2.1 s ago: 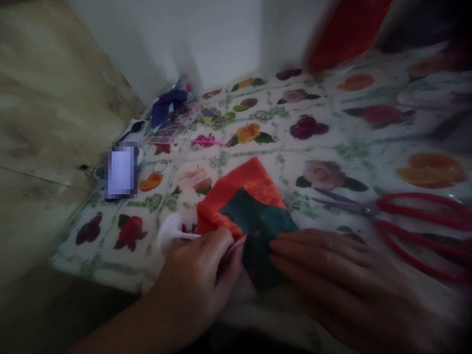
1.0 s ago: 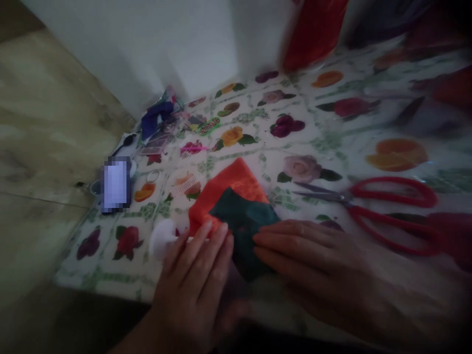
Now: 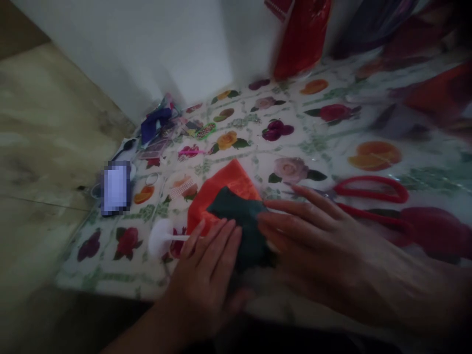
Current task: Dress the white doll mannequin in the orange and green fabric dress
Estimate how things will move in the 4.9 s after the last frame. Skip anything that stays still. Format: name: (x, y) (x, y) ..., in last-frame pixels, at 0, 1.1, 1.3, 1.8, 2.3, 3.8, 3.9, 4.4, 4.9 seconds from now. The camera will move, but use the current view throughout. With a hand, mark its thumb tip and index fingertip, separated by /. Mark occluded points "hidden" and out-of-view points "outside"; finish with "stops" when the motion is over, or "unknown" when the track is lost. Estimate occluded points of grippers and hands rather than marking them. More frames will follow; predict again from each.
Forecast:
white doll mannequin: (162, 238) (162, 238) (162, 238) (162, 238) (277, 242) outside outside outside (234, 6)
orange and green fabric dress: (229, 209) (229, 209) (229, 209) (229, 209) (229, 209) (248, 139) (259, 141) (256, 128) (252, 127)
left hand: (246, 286)/(239, 236) (246, 279)/(229, 228) (249, 280)/(229, 228) (260, 300)/(236, 235) (242, 275)/(223, 224) (88, 26)/(138, 14) (87, 30)/(151, 38) (198, 64)/(214, 54) (225, 64)/(226, 55)
right hand: (279, 265)/(261, 245) (277, 267)/(252, 232) (276, 273)/(258, 240) (276, 272)/(261, 247) (281, 279)/(263, 229) unknown

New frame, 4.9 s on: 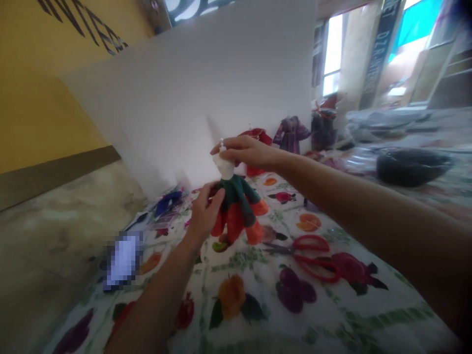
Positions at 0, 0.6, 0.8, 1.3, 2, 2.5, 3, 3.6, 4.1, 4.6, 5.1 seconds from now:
white doll mannequin: (225, 167) (223, 178) (221, 178) (217, 176) (226, 170) (228, 170) (223, 174) (226, 171) (222, 174) stops
orange and green fabric dress: (237, 206) (236, 221) (237, 217) (234, 214) (241, 218) (238, 211) (241, 215) (238, 211) (237, 211) stops
left hand: (223, 189)/(223, 183) (226, 195)/(232, 185) (228, 194)/(231, 188) (230, 190)/(227, 186) (219, 193)/(222, 191) (219, 193)/(216, 195) (229, 198)/(222, 202) (221, 188)/(222, 181) (225, 188)/(226, 178) (228, 188)/(227, 178) (200, 171)/(206, 177)
right hand: (221, 154)/(213, 157) (216, 163)/(209, 167) (212, 163)/(206, 168) (210, 164)/(206, 168) (218, 156)/(210, 161) (218, 159)/(214, 164) (216, 166)/(217, 171) (217, 158)/(214, 162) (212, 163)/(208, 167) stops

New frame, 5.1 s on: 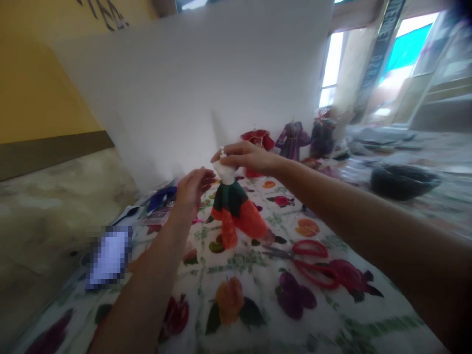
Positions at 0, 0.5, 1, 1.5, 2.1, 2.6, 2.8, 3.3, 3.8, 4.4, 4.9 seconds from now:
white doll mannequin: (226, 172) (225, 169) (224, 172) (225, 170) (229, 172) (235, 138) (230, 150) (207, 173) (212, 172) (183, 157) (181, 158)
orange and green fabric dress: (235, 210) (233, 209) (235, 212) (233, 210) (235, 210) (239, 175) (236, 187) (217, 210) (221, 210) (207, 196) (200, 201)
left hand: (206, 166)/(211, 173) (233, 187)/(228, 178) (234, 184)/(230, 176) (222, 185)/(220, 181) (214, 179)/(213, 175) (204, 174)/(202, 172) (204, 175)/(203, 174) (192, 161)/(196, 164) (203, 164)/(203, 164) (184, 152)/(176, 166) (178, 154)/(176, 157)
right hand: (221, 160)/(215, 163) (221, 159)/(218, 163) (220, 161)/(217, 167) (221, 160)/(225, 169) (224, 165)/(230, 170) (229, 127)/(243, 135) (222, 139)/(235, 147) (200, 160)/(202, 163) (235, 184)/(237, 190) (241, 219)/(241, 221) (230, 228)/(227, 229)

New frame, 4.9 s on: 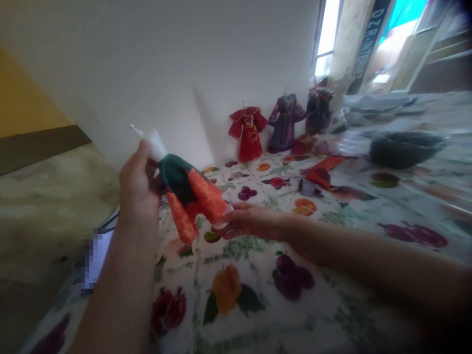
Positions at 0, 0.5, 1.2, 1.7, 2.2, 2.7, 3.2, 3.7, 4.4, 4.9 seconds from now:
white doll mannequin: (155, 147) (162, 150) (180, 159) (184, 160) (204, 153) (202, 152) (170, 141) (181, 148) (182, 143) (179, 143)
orange and green fabric dress: (188, 193) (192, 193) (200, 194) (204, 196) (212, 196) (214, 195) (201, 189) (206, 195) (209, 194) (210, 192)
left hand: (149, 141)/(149, 145) (158, 143)/(156, 151) (183, 155)/(171, 168) (184, 155)/(177, 165) (186, 155)/(181, 156) (207, 162)/(201, 162) (179, 147)/(175, 158) (186, 151)/(185, 162) (192, 150)/(185, 165) (190, 149)/(186, 163)
right hand: (221, 218)/(218, 219) (224, 221)/(217, 219) (236, 196)/(235, 188) (236, 196)/(235, 189) (236, 194)/(233, 190) (234, 199)/(230, 195) unknown

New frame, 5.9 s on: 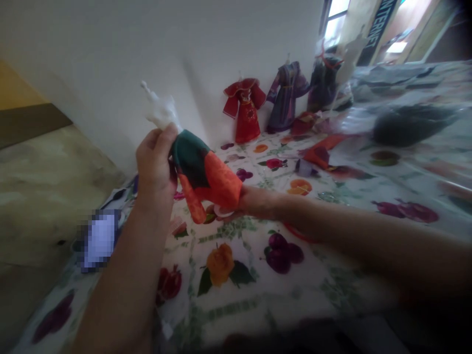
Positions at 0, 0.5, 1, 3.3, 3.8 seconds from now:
white doll mannequin: (164, 114) (170, 129) (172, 133) (181, 135) (181, 135)
orange and green fabric dress: (203, 173) (203, 176) (199, 180) (203, 183) (203, 183)
left hand: (176, 125)/(170, 141) (183, 138)/(177, 148) (184, 141)/(178, 148) unknown
right hand: (219, 214)/(203, 189) (235, 185)/(230, 166) (244, 174)/(238, 160) (287, 197)/(285, 197) (303, 209)/(297, 206)

